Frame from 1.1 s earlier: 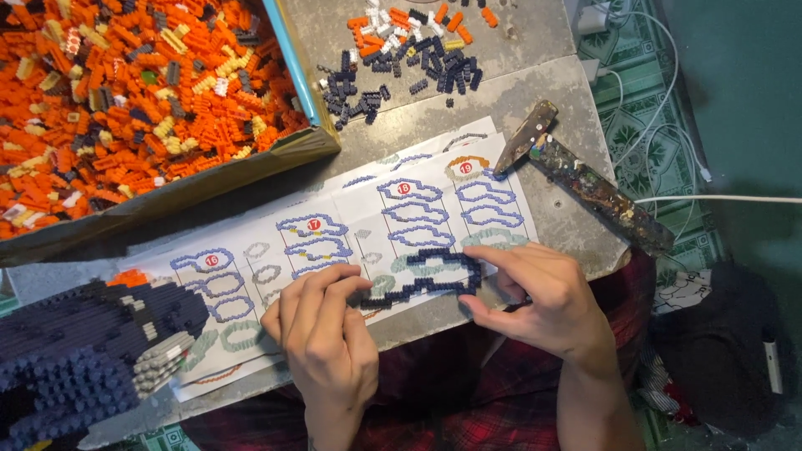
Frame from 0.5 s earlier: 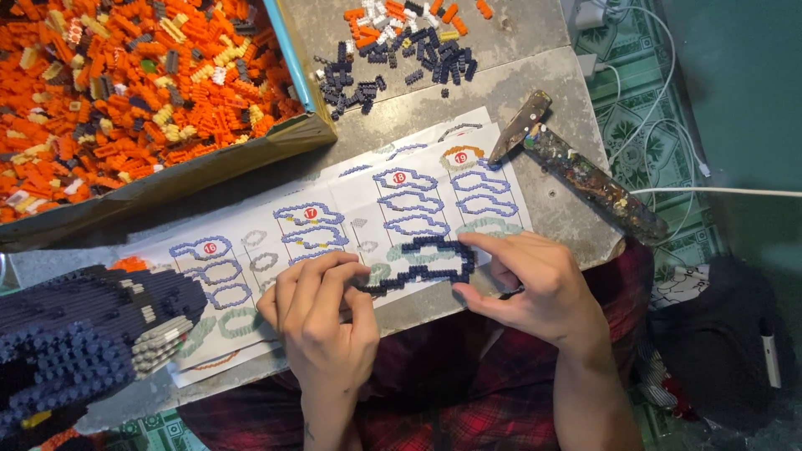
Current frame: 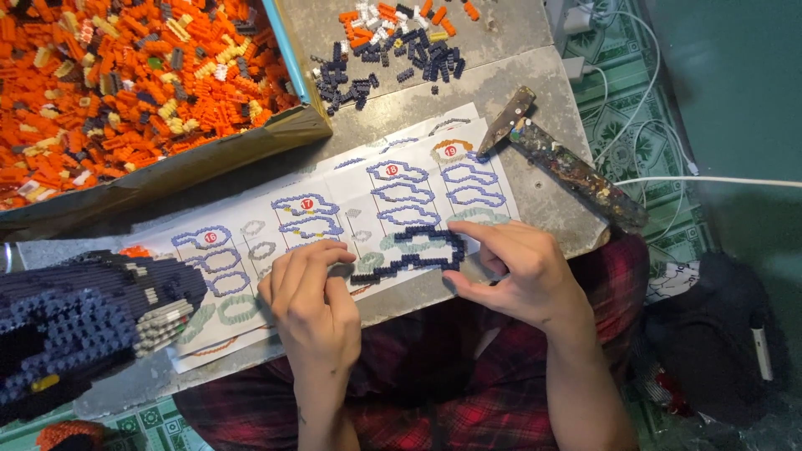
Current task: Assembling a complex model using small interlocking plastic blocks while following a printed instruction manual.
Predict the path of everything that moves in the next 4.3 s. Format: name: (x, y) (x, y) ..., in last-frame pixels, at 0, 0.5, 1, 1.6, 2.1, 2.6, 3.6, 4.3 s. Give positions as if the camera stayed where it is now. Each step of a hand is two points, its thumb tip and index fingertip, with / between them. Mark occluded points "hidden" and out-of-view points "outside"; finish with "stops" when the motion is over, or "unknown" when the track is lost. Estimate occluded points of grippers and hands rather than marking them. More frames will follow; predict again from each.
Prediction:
dark navy block outline assembly: (410, 256) (412, 257) (420, 253) (419, 243) (416, 239) (416, 236) (413, 233) (428, 255)
left hand: (332, 286)/(353, 262) (340, 278)/(358, 260) (359, 273)/(358, 249) (361, 222)/(352, 224) (371, 272)/(369, 259) (362, 249)/(363, 237) (380, 240)/(360, 168) (393, 254)/(394, 234)
right hand: (453, 275)/(451, 227) (453, 276)/(453, 228) (455, 277)/(454, 232) (435, 236)/(427, 216) (434, 233)/(439, 216) (437, 231)/(443, 216) (444, 229)/(433, 206) (450, 233)/(430, 223)

